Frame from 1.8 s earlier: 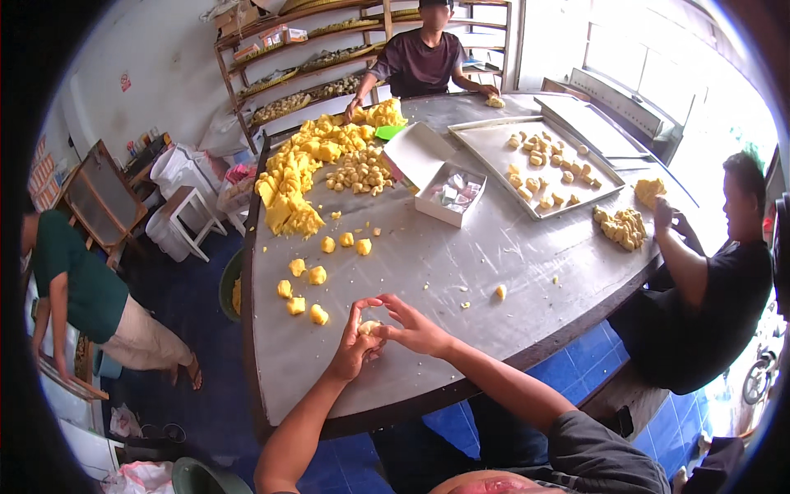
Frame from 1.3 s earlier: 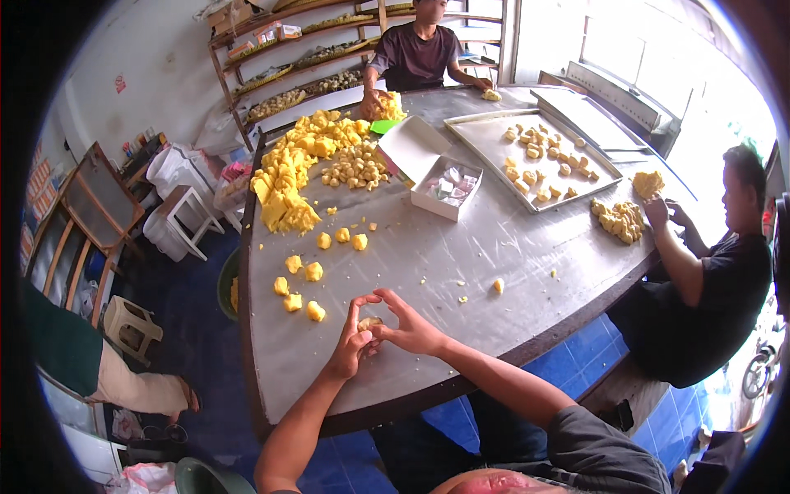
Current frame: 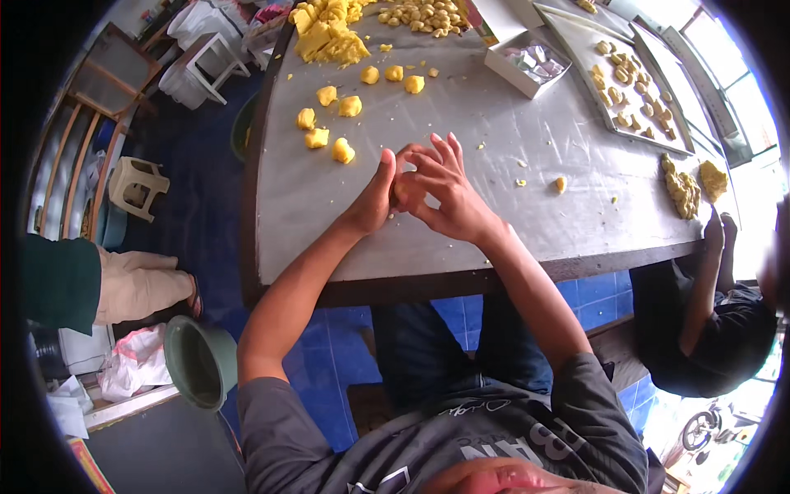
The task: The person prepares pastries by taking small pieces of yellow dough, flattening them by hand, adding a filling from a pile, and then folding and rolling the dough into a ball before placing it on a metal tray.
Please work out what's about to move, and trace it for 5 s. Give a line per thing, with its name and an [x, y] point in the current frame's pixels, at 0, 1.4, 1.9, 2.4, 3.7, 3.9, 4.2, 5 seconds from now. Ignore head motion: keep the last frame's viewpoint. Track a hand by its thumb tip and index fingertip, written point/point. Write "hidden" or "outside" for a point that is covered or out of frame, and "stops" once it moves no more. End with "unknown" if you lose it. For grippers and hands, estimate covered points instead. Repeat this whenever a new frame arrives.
filled yellow dough ball: [400, 191] [403, 187] [400, 176] [407, 183] [498, 162] [498, 162] [499, 162] [484, 164]
left hand: [378, 147]/[430, 159] [381, 149]/[414, 195] [378, 137]/[419, 164] [394, 139]/[430, 167] [502, 177]/[504, 144] [501, 181]/[503, 144] [513, 189]/[490, 127] [489, 179]/[497, 153]
right hand: [403, 207]/[401, 183] [405, 190]/[414, 141] [416, 174]/[426, 133] [424, 170]/[425, 134] [590, 147]/[594, 129] [588, 148]/[591, 131] [584, 150]/[587, 132] [575, 149]/[576, 132]

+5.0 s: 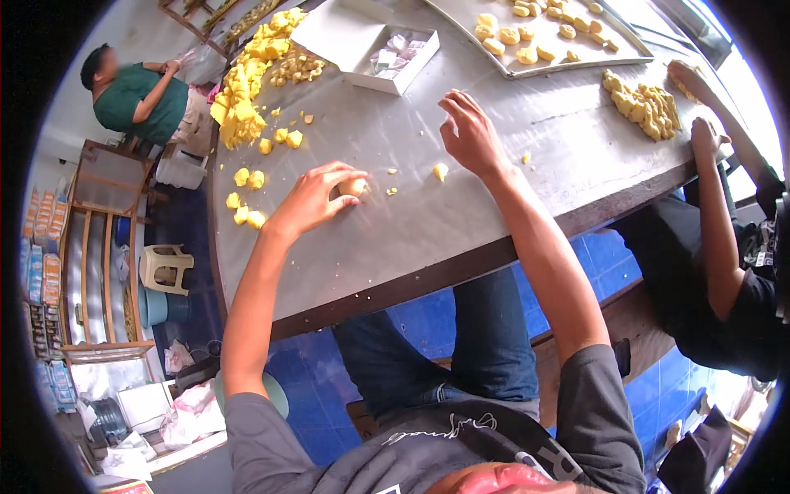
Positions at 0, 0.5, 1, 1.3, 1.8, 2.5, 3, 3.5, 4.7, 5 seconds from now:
filled yellow dough ball: [353, 186] [364, 184] [375, 186] [374, 186] [363, 185] stops
left hand: [362, 198]/[366, 170] [371, 187]/[363, 171] [390, 202]/[391, 181] [384, 198]/[390, 176] [375, 197]/[376, 176] [395, 191]/[376, 144] [375, 201]/[382, 170] [383, 211]/[364, 150] [368, 210]/[370, 177] [372, 207]/[373, 172]

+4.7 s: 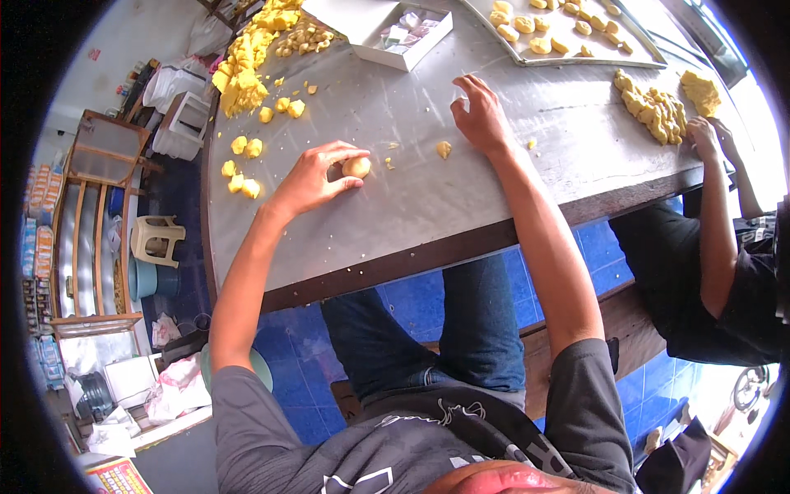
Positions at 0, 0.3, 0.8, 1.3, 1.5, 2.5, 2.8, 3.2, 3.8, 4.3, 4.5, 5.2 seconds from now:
filled yellow dough ball: [357, 167] [361, 164] [363, 167] [367, 167] [365, 170] [350, 157] [353, 154] [454, 14] [474, 2] stops
left hand: [363, 186]/[368, 152] [368, 182]/[371, 148] [374, 180]/[365, 136] [383, 176]/[375, 129] [378, 188]/[385, 155] [346, 136]/[366, 142] [361, 136]/[370, 140] [474, 4]/[470, 5] outside [316, 125]/[322, 94] [259, 137]/[262, 105] [241, 120]/[242, 103]
right hand: [459, 101]/[455, 82] [459, 101]/[456, 81] [461, 101]/[456, 81] [461, 101]/[457, 81] [460, 101]/[456, 81] [459, 101]/[456, 81] [453, 104]/[448, 83] [445, 114]/[441, 103] [400, 143]/[394, 126] [437, 109]/[446, 108] [427, 148]/[436, 126] [438, 146]/[439, 141]

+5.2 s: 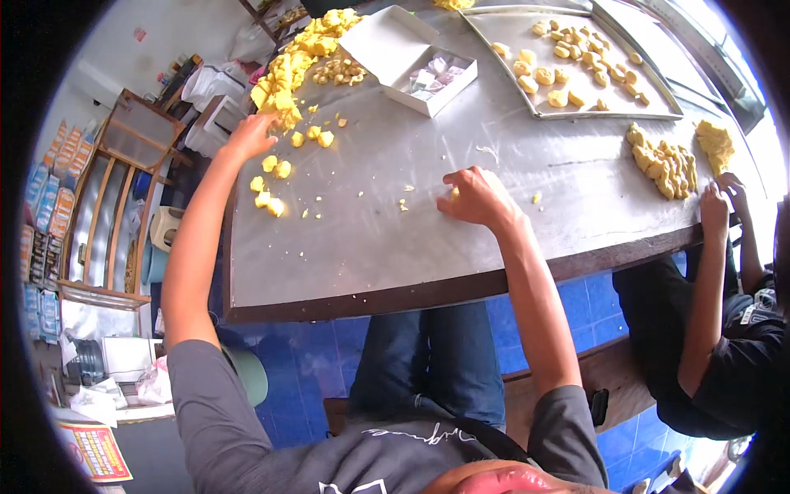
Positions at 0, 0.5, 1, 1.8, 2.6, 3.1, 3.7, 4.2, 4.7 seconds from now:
small yellow dough piece: [454, 193] [454, 193] [454, 193] [455, 189] [449, 192] [436, 189] [432, 188] [432, 191] [424, 194]
tiny dough scrap: [342, 122] [352, 116] [392, 140] hidden hidden hidden hidden hidden hidden
left hand: [275, 139]/[277, 123] [342, 117]/[343, 107] [385, 137]/[390, 132] [451, 191]/[448, 171] [453, 218]/[458, 177] [375, 192]/[363, 141] [281, 183]/[277, 160] [289, 185]/[287, 164] [287, 185]/[285, 165]
right hand: [451, 191]/[453, 186] [451, 182]/[447, 164] [466, 155]/[470, 157] [483, 143]/[487, 144] [476, 152]/[479, 155] [466, 134]/[486, 124] [415, 151]/[446, 113] [420, 153]/[448, 115] [417, 151]/[438, 113]

